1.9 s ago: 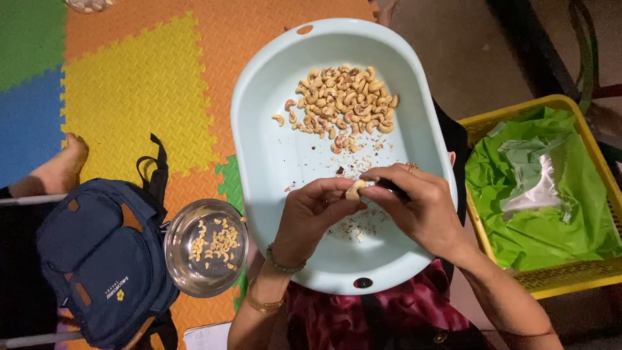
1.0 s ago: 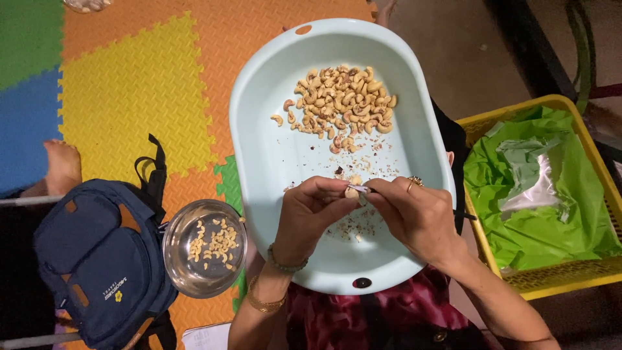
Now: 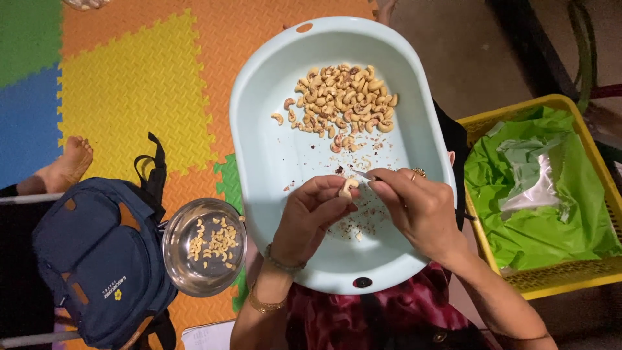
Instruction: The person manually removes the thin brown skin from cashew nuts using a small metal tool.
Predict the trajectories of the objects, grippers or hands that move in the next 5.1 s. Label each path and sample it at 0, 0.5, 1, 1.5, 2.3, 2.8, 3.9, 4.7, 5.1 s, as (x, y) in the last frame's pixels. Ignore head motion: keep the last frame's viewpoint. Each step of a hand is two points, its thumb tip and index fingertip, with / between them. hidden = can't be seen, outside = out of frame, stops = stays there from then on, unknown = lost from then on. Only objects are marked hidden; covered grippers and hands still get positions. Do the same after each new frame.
cashew nut: (348, 188) (357, 189) (353, 194) (360, 193) (358, 187) (353, 183) (347, 184) (347, 181) (345, 180)
small black-handled metal knife: (375, 179) (389, 185) (378, 192) (392, 196) (405, 190) (401, 189) (373, 187) stops
left hand: (343, 201)/(345, 183) (349, 198)/(356, 179) (345, 189)/(356, 174) (353, 203)/(361, 180) (355, 197)/(356, 176) (349, 195)/(348, 183) (350, 196)/(342, 184) (343, 192)/(343, 179) (346, 194)/(338, 186)
right hand: (376, 179)/(369, 178) (369, 189)/(367, 182) (368, 192)/(359, 188) (368, 203)/(366, 194) (379, 197)/(375, 187) (376, 191)/(371, 176) (369, 188)/(362, 182) (373, 191)/(365, 186) (370, 192)/(363, 188)

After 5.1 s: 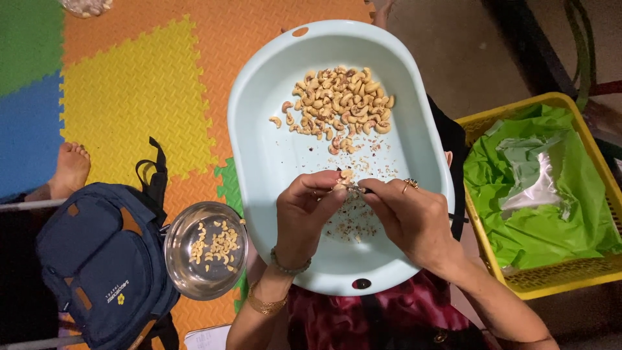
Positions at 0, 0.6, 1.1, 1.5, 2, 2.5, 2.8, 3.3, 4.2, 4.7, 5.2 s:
cashew nut: (343, 181) (343, 182) (342, 180) (339, 182) (343, 186) (353, 189) (354, 191) (355, 190) (350, 181) stops
small black-handled metal knife: (369, 191) (367, 189) (370, 190) (371, 188) (380, 188) (388, 189) (390, 187) (388, 183) (370, 196) (371, 192) (379, 185)
left hand: (344, 195)/(336, 188) (341, 195)/(336, 185) (339, 193)/(336, 181) (339, 197)/(335, 184) (346, 197)/(340, 182) (348, 204)/(344, 192) (349, 207)/(346, 191) (346, 197)/(350, 184) (345, 196)/(339, 181) (349, 196)/(335, 183) (351, 196)/(341, 181)
right hand: (368, 193)/(361, 189) (365, 193)/(358, 186) (370, 193)/(358, 190) (372, 194)/(361, 190) (362, 187)/(356, 179) (367, 194)/(360, 181) (370, 197)/(359, 181) (368, 194)/(359, 181) (370, 198)/(363, 192) (370, 195)/(364, 185) (382, 189)/(367, 183)

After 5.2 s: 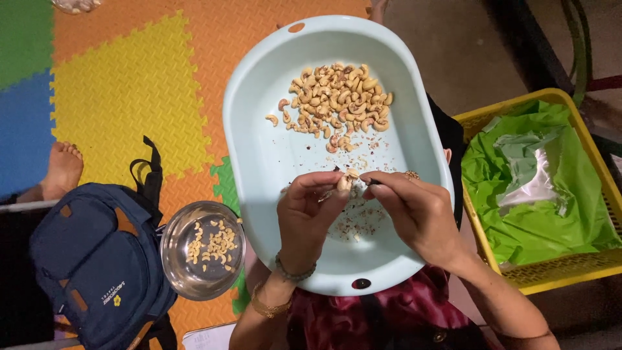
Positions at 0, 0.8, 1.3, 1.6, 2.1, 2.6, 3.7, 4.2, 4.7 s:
cashew nut: (347, 180) (358, 182) (363, 176) (360, 180) (351, 184) (349, 191) (437, 244) (357, 186) (346, 177)
small black-handled metal knife: (375, 183) (393, 193) (396, 184) (394, 184) (389, 181) (385, 186) (324, 178) (419, 171) (376, 188)
left hand: (347, 194)/(337, 179) (357, 187)/(350, 173) (346, 176)/(351, 171) (342, 186)/(350, 172) (336, 187)/(352, 171) (345, 206)/(352, 176) (420, 265)/(438, 231) (354, 209)/(357, 175) (345, 198)/(345, 165)
right hand: (379, 187)/(364, 181) (369, 192)/(365, 178) (380, 186)/(370, 171) (377, 189)/(366, 175) (367, 188)/(361, 176) (365, 201)/(356, 181) (316, 182)/(306, 184) (416, 150)/(384, 167) (381, 193)/(368, 186)

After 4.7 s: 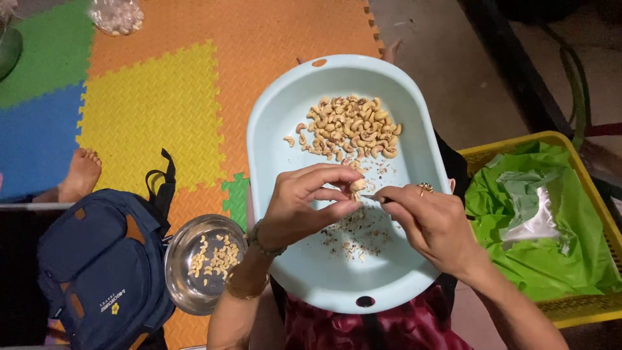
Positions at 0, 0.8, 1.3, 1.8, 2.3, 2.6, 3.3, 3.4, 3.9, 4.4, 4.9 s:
cashew nut: (357, 188) (364, 188) (362, 189) (362, 195) (361, 201) (357, 196) (356, 189) (354, 187) (355, 195) (357, 194) (362, 192)
small black-handled metal knife: (384, 199) (382, 202) (381, 205) (381, 209) (378, 210) (374, 206) (389, 201) (389, 201) (394, 193) (390, 195) (396, 194)
left hand: (355, 207)/(357, 176) (359, 207)/(364, 179) (356, 206)/(361, 181) (357, 211)/(362, 184) (357, 215)/(362, 192) (356, 213)/(358, 186) (352, 198)/(353, 178) (352, 195)/(351, 174) (350, 206)/(349, 187) (355, 204)/(354, 192) (361, 208)/(357, 197)
right hand: (389, 205)/(377, 197) (386, 204)/(373, 196) (386, 207)/(375, 196) (390, 214)/(373, 206) (383, 216)/(367, 205) (381, 212)/(369, 201) (367, 208)/(368, 197) (367, 206)/(367, 196) (373, 197)/(369, 189) (372, 194)/(366, 184) (369, 196)/(366, 181)

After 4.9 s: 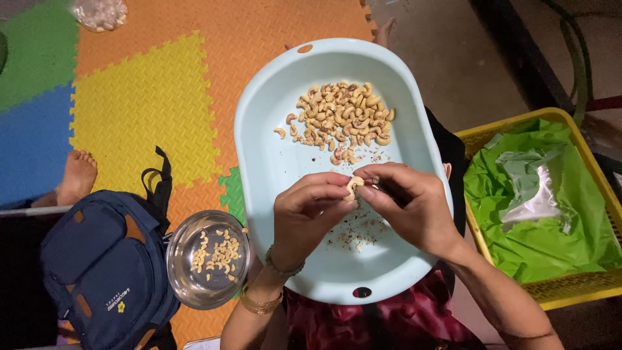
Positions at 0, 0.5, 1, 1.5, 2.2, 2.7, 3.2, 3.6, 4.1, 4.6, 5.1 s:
cashew nut: (353, 187) (353, 191) (351, 187) (348, 190) (344, 191) (345, 198) (346, 198) (347, 195) stops
small black-handled metal knife: (388, 188) (388, 193) (387, 195) (386, 186) (370, 194) (366, 200) (368, 204) (367, 203) (369, 206) (368, 206) (362, 216)
left hand: (353, 204)/(348, 192) (350, 208)/(347, 178) (340, 195)/(343, 181) (345, 200)/(344, 184) (351, 213)/(340, 183) (347, 217)/(342, 183) (351, 216)/(344, 184) (350, 214)/(343, 181) stops
right hand: (361, 191)/(357, 175) (368, 198)/(362, 180) (368, 200)/(360, 178) (361, 189)/(355, 177) (374, 196)/(360, 190) (374, 202)/(350, 197) (376, 207)/(361, 202) (376, 207)/(361, 201) (377, 210)/(360, 202) (373, 210)/(357, 195) (364, 218)/(353, 210)

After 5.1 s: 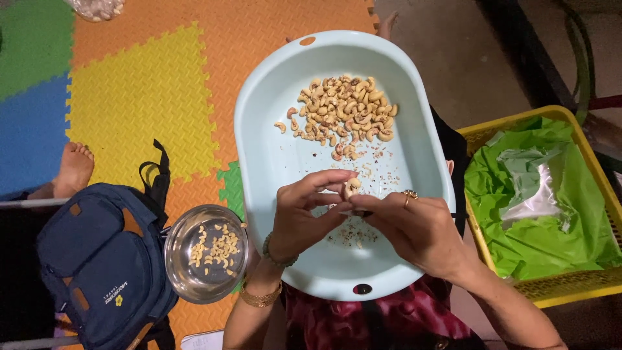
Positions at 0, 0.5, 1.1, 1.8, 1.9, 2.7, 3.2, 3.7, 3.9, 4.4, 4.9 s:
cashew nut: (351, 189) (345, 189) (350, 190) (350, 192) (351, 192) (346, 184) (347, 188) (345, 187) (344, 185) (211, 223) hidden
small black-handled metal knife: (365, 213) (374, 210) (372, 198) (368, 196) (368, 195) (375, 192) (370, 195) (368, 193) (370, 189) (380, 189) (377, 192)
left hand: (353, 207)/(349, 175) (348, 204)/(341, 173) (351, 208)/(347, 177) (352, 211)/(348, 178) (354, 210)/(348, 178) (350, 204)/(337, 168) (349, 206)/(342, 171) (344, 200)/(341, 172) (335, 192)/(338, 171) (211, 231)/(203, 225) (231, 160)/(232, 144)
right hand: (368, 215)/(357, 207) (367, 216)/(365, 198) (377, 201)/(365, 194) (375, 200)/(363, 194) (374, 197)/(366, 192) (379, 195)/(366, 187) (376, 200)/(364, 193) (372, 197)/(362, 190) (375, 193)/(371, 184) (384, 192)/(382, 185) (382, 197)/(381, 191)

